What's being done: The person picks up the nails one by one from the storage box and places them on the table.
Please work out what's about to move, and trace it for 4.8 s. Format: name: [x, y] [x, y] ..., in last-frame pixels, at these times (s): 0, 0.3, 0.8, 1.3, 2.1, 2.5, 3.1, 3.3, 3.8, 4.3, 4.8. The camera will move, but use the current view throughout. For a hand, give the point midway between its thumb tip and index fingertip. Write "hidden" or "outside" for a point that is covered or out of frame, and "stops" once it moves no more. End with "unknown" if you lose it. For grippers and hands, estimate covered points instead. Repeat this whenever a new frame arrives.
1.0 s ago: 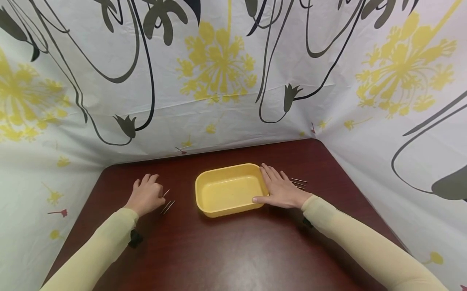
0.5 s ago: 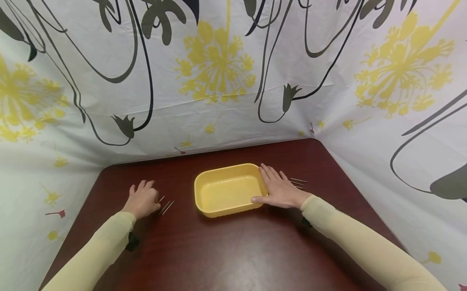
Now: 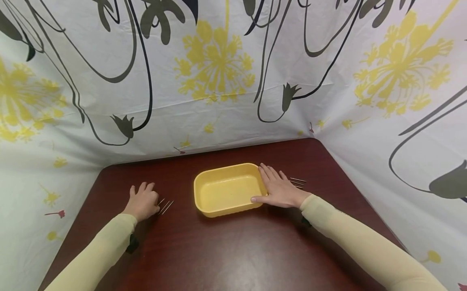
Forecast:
left hand: [160, 209] [160, 209] [165, 199] [202, 185] [248, 202] [253, 202] [253, 202] [253, 202] [248, 199] [242, 199] [228, 196]

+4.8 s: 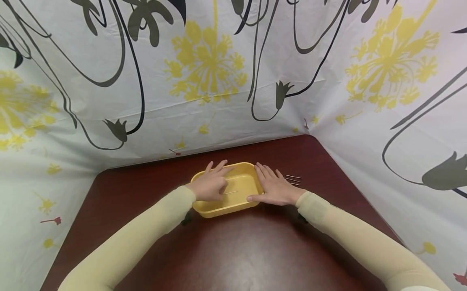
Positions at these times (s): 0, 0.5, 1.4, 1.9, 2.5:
thin metal nail: [231, 192] [212, 189] [177, 193] [169, 203] [168, 211]
left hand: [223, 196] [206, 195] [171, 200] [164, 212] [165, 219]

